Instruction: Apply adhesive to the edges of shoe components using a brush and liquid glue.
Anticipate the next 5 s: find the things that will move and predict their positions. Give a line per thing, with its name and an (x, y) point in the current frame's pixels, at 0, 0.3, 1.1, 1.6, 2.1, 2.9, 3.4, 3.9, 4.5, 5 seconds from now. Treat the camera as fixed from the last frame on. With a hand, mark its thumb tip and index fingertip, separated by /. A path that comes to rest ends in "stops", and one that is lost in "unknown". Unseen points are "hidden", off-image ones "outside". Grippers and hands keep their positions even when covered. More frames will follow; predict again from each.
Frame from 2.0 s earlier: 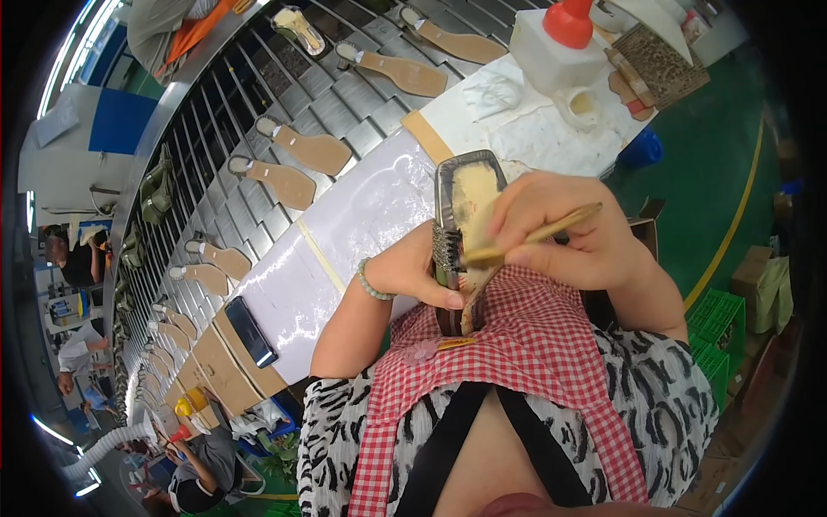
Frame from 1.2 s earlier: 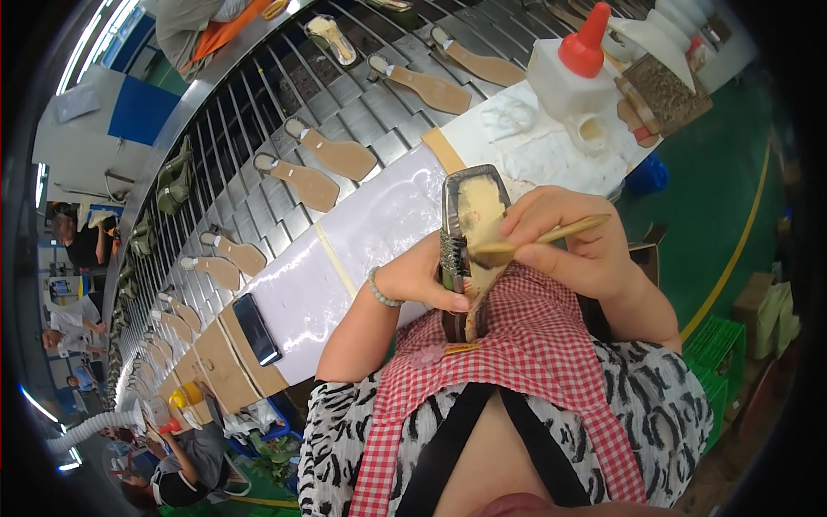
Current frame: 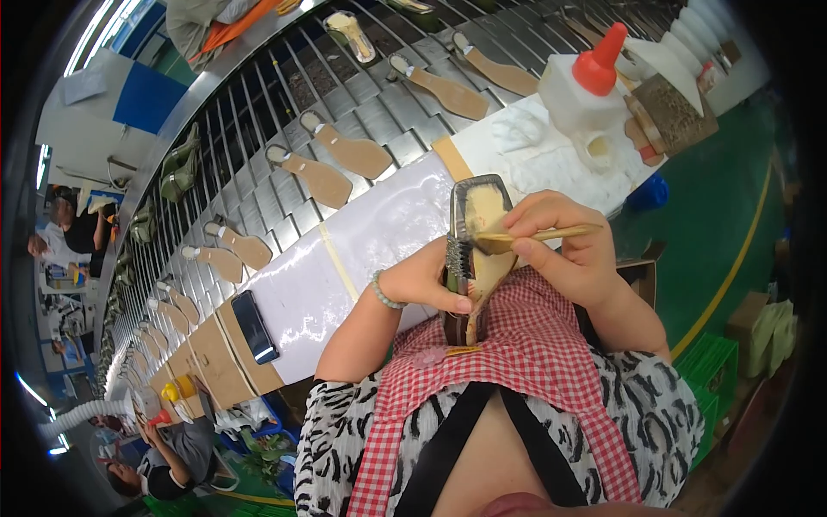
wooden-handled glue brush: (535, 235) (561, 205) (543, 187) (530, 174) (561, 159) (636, 261) (624, 262) (562, 226) (534, 200) (540, 224)
olive green shoe on a last: (478, 253) (479, 242) (225, 152) (276, 66) (299, 66) stops
olive green shoe on a last: hidden hidden hidden hidden hidden hidden (234, 136) (234, 136) (178, 168) (325, 295)
left hand: (466, 311)/(490, 253) (475, 298)/(473, 234) (207, 148)/(218, 136) (290, 63)/(275, 63) (220, 113)/(222, 109) (327, 233)/(321, 231) (323, 236)/(314, 232) (252, 168)/(232, 165) (150, 166)/(157, 151) (275, 221)/(290, 230)
right hand: (520, 250)/(518, 238) (559, 210)/(557, 200) (540, 186)/(541, 177) (524, 174)/(525, 165) (571, 154)/(566, 150) (640, 267)/(638, 248) (627, 267)/(623, 248) (577, 225)/(569, 214) (553, 196)/(539, 187) (574, 227)/(555, 209)

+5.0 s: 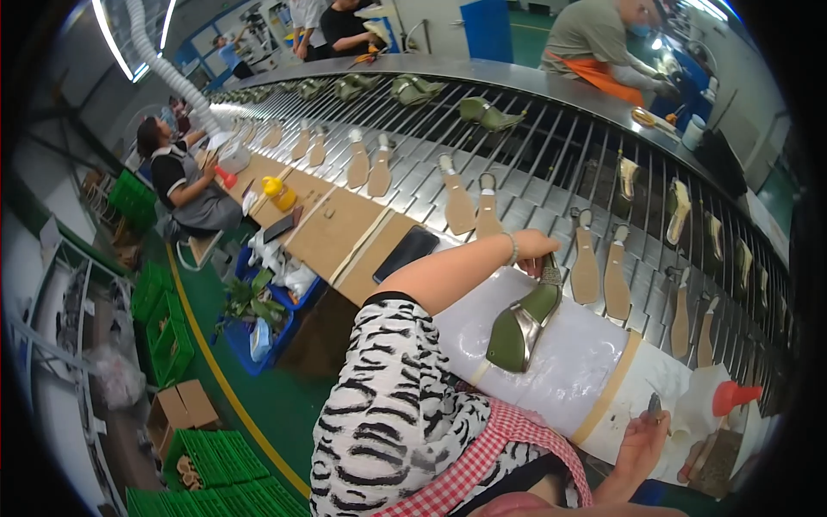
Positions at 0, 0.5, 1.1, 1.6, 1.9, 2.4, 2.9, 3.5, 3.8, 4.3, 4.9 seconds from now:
wooden-handled glue brush: (654, 408) (658, 435) (681, 437) (676, 438) (680, 445) (672, 445) (634, 451) (612, 437) (598, 445) (604, 442) (608, 437)
olive green shoe on a last: (525, 321) (531, 347) (593, 326) (589, 334) (589, 347) (584, 368) (576, 409) stops
left hand: (557, 254)/(547, 265) (557, 340)/(556, 311) (588, 335)/(597, 310) (590, 359)/(598, 323) (584, 377)/(609, 331) (581, 402)/(608, 343) (574, 418)/(596, 376) (568, 420)/(585, 375) (569, 419)/(595, 379) stops
right hand: (664, 422)/(664, 409) (667, 443)/(668, 433) (679, 440)/(683, 440) (675, 440)/(679, 439) (680, 448)/(682, 445) (677, 451)/(673, 450) (627, 453)/(633, 443) (603, 435)/(609, 428) (588, 442)/(594, 436) (594, 441)/(600, 436) (598, 435)/(603, 430)

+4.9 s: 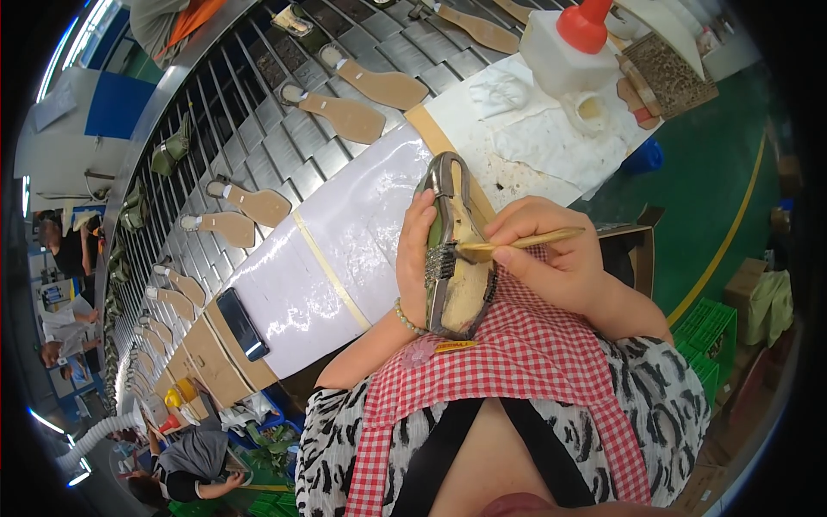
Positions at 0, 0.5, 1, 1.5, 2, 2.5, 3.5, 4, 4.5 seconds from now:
wooden-handled glue brush: (519, 243) (523, 245) (550, 218) (522, 184) (514, 231) (527, 235) (533, 208) (533, 231) (546, 210)
olive green shoe on a last: (456, 246) (460, 244) (395, 228) (448, 237) (454, 244) (457, 246) (465, 245) (466, 248) (447, 238)
left hand: (476, 252)/(430, 206) (476, 252)/(432, 206) (429, 229)/(395, 188) (452, 268)/(455, 215) (463, 282)/(468, 229) (466, 284)/(474, 233) (470, 291)/(479, 234) (470, 296)/(481, 240) (446, 268)/(451, 212)
right hand: (505, 256)/(501, 247) (507, 258)/(503, 249) (544, 228)/(536, 209) (517, 188)/(510, 176) (494, 239)/(494, 228) (511, 249)/(509, 236) (514, 222)/(510, 209) (517, 247)/(514, 234) (534, 232)/(531, 220)

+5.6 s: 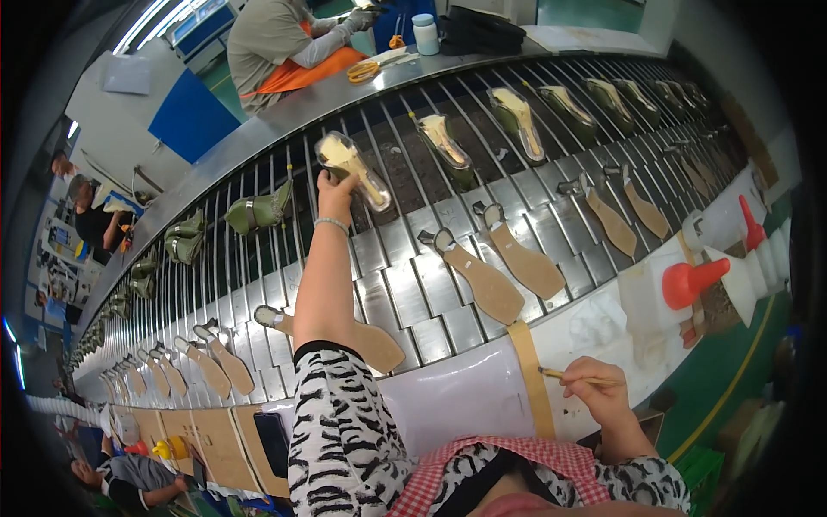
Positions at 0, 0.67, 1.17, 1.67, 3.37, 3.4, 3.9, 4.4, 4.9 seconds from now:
wooden-handled glue brush: (578, 377) (734, 347) hidden hidden (448, 416) (448, 415) (471, 439) (444, 412) (452, 424)
olive green shoe on a last: (351, 171) (374, 188) stops
glue-crusted brown cardboard pad: (715, 297) (715, 297) (740, 308) hidden (428, 430) (427, 430) (430, 437) (423, 442) (428, 434)
left hand: (355, 171)/(336, 160) (357, 297)/(349, 268) (407, 381)/(400, 353) (545, 461)/(554, 414) (455, 459)/(416, 431) (455, 459)/(415, 431) (455, 458)/(415, 429) (454, 465)/(398, 429) (455, 460)/(398, 428)
right hand: (570, 390)/(568, 381) (730, 325)/(736, 325) (730, 304)/(735, 304) (728, 435)/(741, 410) (463, 430)/(449, 411) (464, 432)/(451, 413) (482, 448)/(476, 434) (455, 419)/(448, 404) (465, 451)/(454, 433)

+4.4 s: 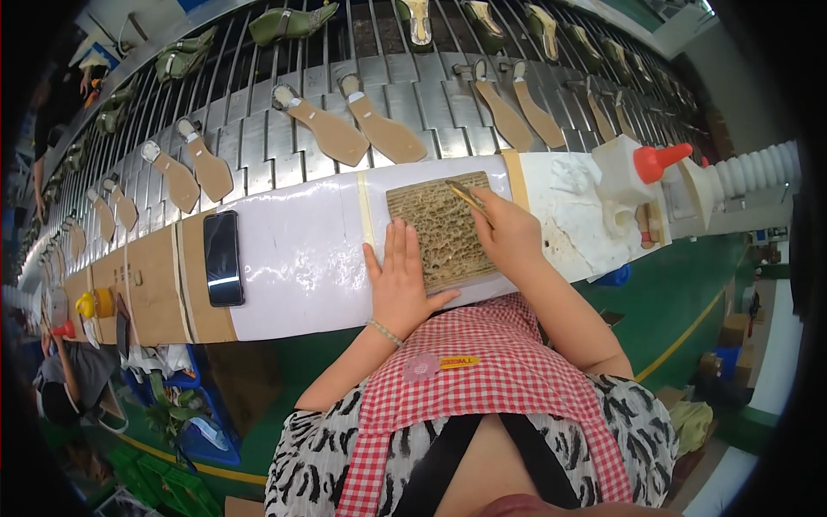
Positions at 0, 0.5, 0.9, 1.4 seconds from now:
wooden-handled glue brush: (469, 199) (460, 233) (495, 232) (464, 197)
right hand: (478, 211)/(477, 188) (469, 269)/(463, 243) (508, 243)/(501, 237) (478, 211)/(476, 193)

